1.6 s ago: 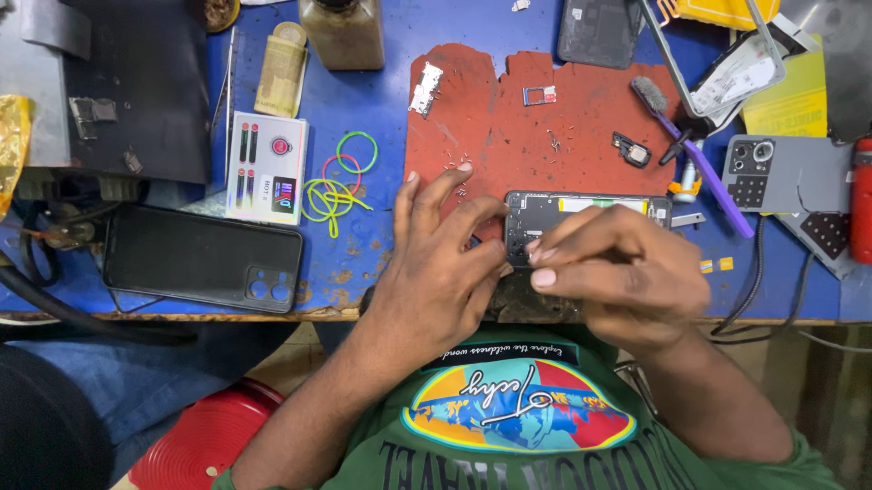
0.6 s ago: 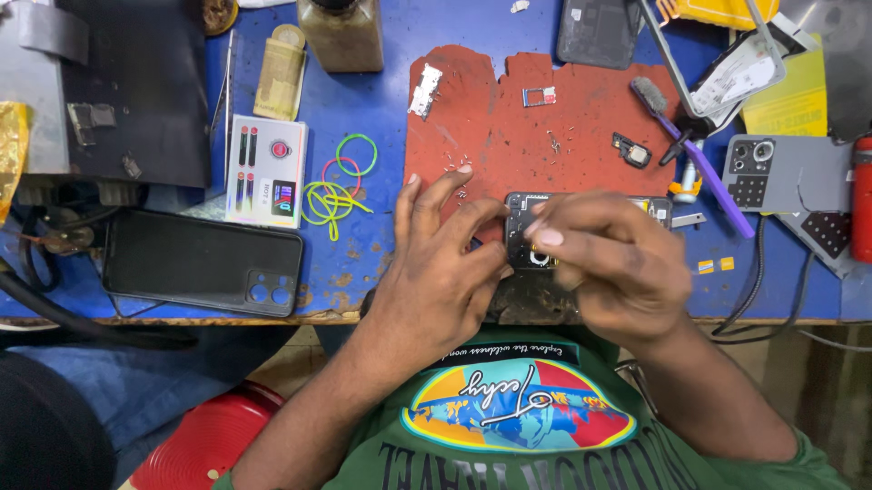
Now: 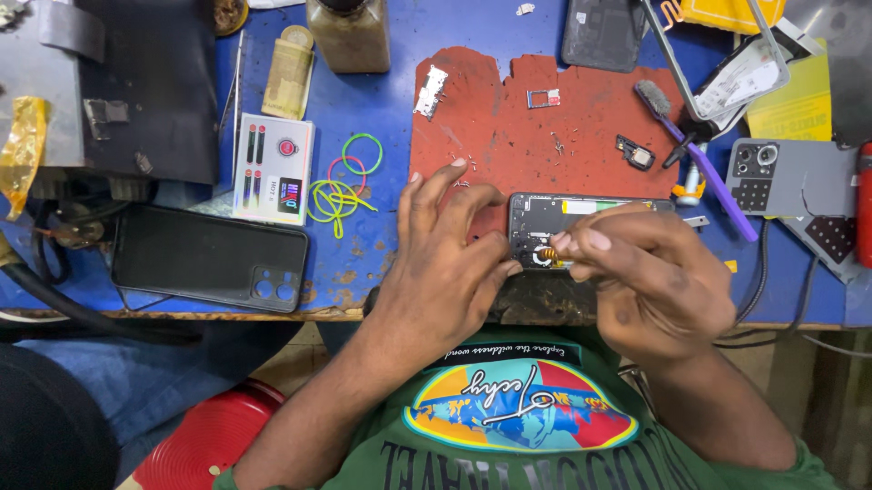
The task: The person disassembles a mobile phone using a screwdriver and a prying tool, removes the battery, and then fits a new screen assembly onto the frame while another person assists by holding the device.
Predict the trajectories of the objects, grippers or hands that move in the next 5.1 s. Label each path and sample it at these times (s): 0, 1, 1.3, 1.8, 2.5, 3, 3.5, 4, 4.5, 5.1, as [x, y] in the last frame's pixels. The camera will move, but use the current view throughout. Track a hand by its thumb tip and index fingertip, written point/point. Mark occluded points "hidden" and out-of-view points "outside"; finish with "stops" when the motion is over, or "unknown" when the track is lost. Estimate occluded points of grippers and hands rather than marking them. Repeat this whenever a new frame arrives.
orange precision screwdriver: [579, 255] [556, 268] [591, 242] [571, 246] hidden hidden hidden [573, 245] [578, 240] hidden
right hand: [592, 244]/[589, 234] [564, 255]/[568, 244] [595, 225]/[601, 210] [546, 265]/[558, 255] [551, 255]/[544, 219] [588, 232]/[555, 222] [592, 237]/[565, 217] [580, 232]/[584, 217] [575, 225]/[584, 206] [567, 253]/[530, 247]

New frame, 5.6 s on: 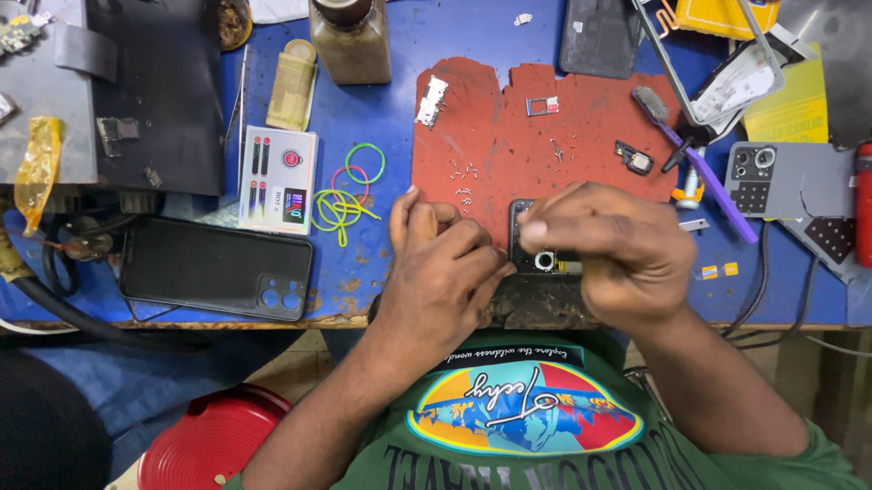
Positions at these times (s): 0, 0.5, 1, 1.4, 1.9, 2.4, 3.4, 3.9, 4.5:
orange precision screwdriver: hidden hidden hidden [545, 261] [560, 222] hidden hidden [553, 227] [561, 219]
left hand: [508, 274]/[499, 265] [502, 274]/[501, 263] [504, 265]/[493, 260] [506, 266]/[494, 257] [505, 263]/[496, 258] [507, 263]/[497, 256] [500, 257]/[491, 252] [501, 256]/[492, 252] [507, 259]/[491, 254]
right hand: [575, 237]/[541, 232] [549, 244]/[524, 221] [577, 240]/[554, 219] [561, 248]/[557, 233] [581, 215]/[565, 184] [569, 215]/[532, 210] [568, 222]/[534, 205] [577, 219]/[533, 198] [570, 207]/[559, 178]

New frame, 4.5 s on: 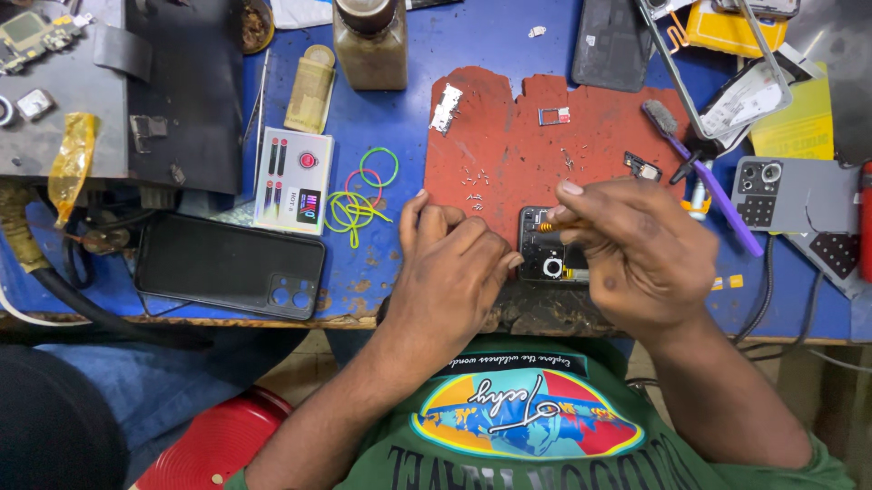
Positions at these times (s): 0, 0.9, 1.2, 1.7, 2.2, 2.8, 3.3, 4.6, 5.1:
orange precision screwdriver: [572, 226] [576, 230] [575, 228] [580, 230] [583, 201] [568, 203] [556, 205] [575, 209] [578, 226]
left hand: [517, 265]/[501, 260] [517, 267]/[501, 262] [517, 267]/[501, 262] [517, 267]/[500, 263] [517, 268]/[500, 260] [521, 284]/[512, 275] [521, 283]/[516, 268] [517, 273]/[501, 267] [512, 268]/[500, 263]
right hand: [580, 214]/[572, 185] [575, 217]/[578, 189] [578, 215]/[578, 187] [585, 215]/[580, 188] [575, 192]/[578, 162] [579, 208]/[553, 195] [573, 199]/[543, 176] [591, 205]/[578, 165] [586, 219]/[575, 183]

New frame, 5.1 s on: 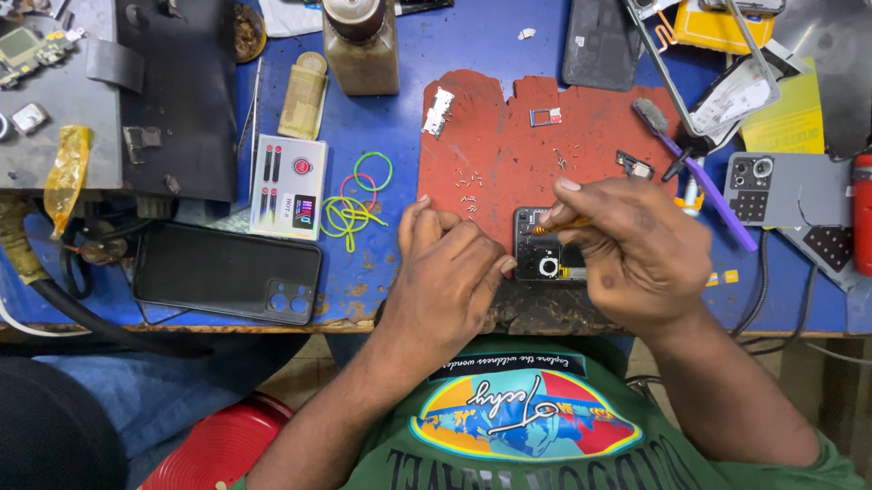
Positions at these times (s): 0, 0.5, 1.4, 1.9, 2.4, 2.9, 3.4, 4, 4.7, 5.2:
black smartphone with open back: [594, 245] [593, 245] [588, 243] [581, 232] stops
orange precision screwdriver: [572, 225] [572, 227] [572, 232] [746, 217] [754, 249] [754, 245] [755, 245] [769, 242] stops
left hand: [509, 267]/[497, 263] [509, 267]/[495, 263] [509, 266]/[493, 261] [527, 224]/[509, 223] [572, 160]/[525, 160] [532, 221]/[534, 207] [512, 223]/[514, 211] [550, 150]/[545, 132] [519, 202]/[521, 191] [520, 203]/[521, 193]
right hand: [581, 217]/[567, 182] [563, 230]/[538, 220] [591, 220]/[577, 194] [717, 216]/[782, 201] [695, 237]/[744, 229] [689, 239]/[741, 235] [685, 238]/[736, 236] [685, 234]/[739, 231] [682, 235]/[729, 231] [680, 238]/[729, 234]

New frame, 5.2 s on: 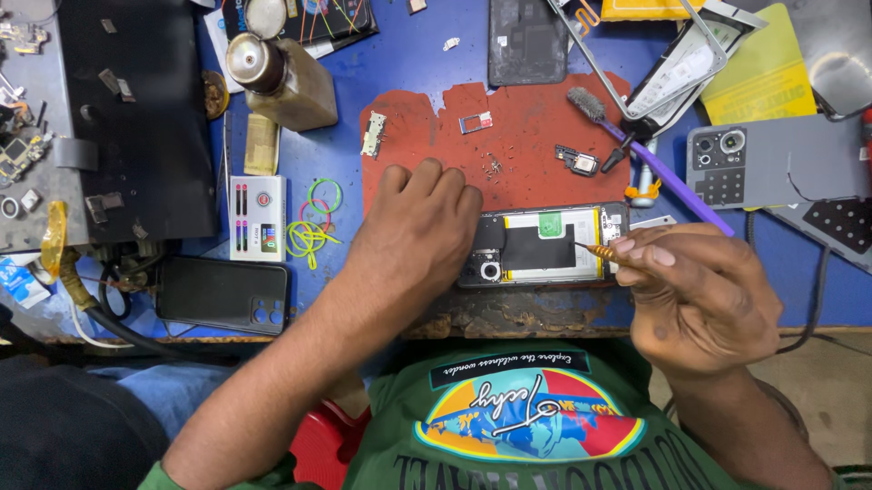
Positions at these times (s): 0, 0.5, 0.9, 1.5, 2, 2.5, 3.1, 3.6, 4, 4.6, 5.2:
black smartphone with open back: [541, 246] [541, 246] [541, 246] [550, 246] [540, 248] [518, 242] [415, 167] [256, 211] [218, 231] [205, 251] [216, 256]
orange precision screwdriver: [634, 260] [644, 265] [644, 264] [774, 266] [682, 224] [582, 294] stops
SIM ejector pin on orange cord: hidden hidden hidden hidden hidden hidden hidden [43, 339] [25, 369] [7, 369] [19, 377]
left hand: [456, 227]/[454, 218] [467, 222]/[461, 212] [490, 182]/[475, 163] [494, 285]/[478, 199] [487, 306]/[453, 220] [465, 323]/[387, 233] [73, 284]/[32, 281] [63, 339]/[51, 311] [26, 374]/[12, 363] [22, 374]/[2, 369] [37, 385]/[16, 377]
right hand: [624, 252]/[656, 248] [630, 253]/[660, 246] [628, 247]/[656, 240] [737, 250]/[846, 230] [710, 235]/[701, 218] [560, 274]/[513, 234] [386, 242]/[384, 236] [214, 287]/[235, 280] [175, 311]/[170, 277] [162, 317]/[189, 316] [170, 317]/[194, 316]

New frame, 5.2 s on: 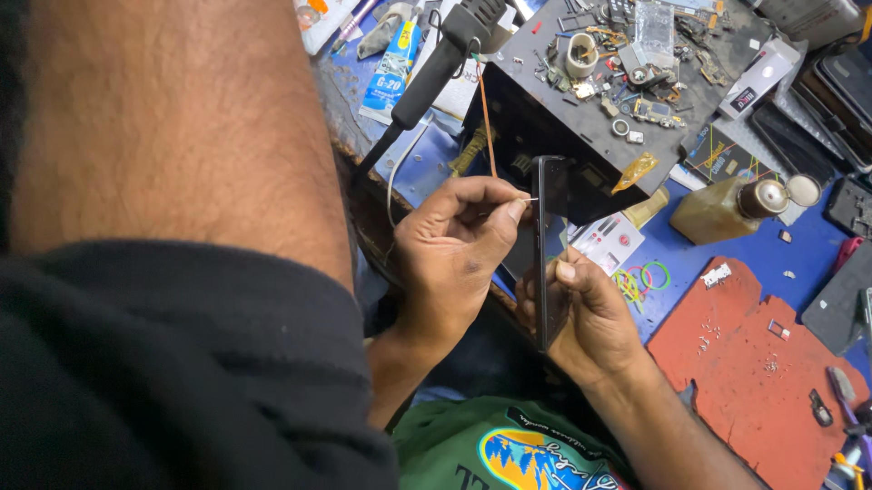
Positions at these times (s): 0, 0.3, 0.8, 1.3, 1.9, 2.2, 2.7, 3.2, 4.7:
black smartphone with open back: [550, 252] [549, 252] [575, 248] [632, 272] [599, 299] [607, 298] [596, 301] [645, 309] [712, 420]
SIM ejector pin on orange cord: [525, 200] [517, 206] [519, 214] [523, 234] hidden hidden hidden hidden hidden
black SIM tray with red card: hidden hidden hidden hidden hidden hidden [581, 251] [551, 253] [637, 317]
left hand: [513, 211]/[513, 193] [508, 215]/[509, 199] [515, 217]/[513, 203] [527, 247]/[525, 210] [555, 254]/[558, 247] [566, 251]/[573, 242] [553, 251]/[564, 240] [539, 244]/[539, 240] [723, 408]/[709, 337]
right hand: [565, 267]/[547, 274] [561, 272]/[542, 269] [569, 276]/[570, 239] [624, 302]/[630, 263] [594, 325]/[610, 328] [602, 317]/[600, 294] [599, 318]/[594, 288] [643, 324]/[639, 299] [711, 481]/[765, 463]

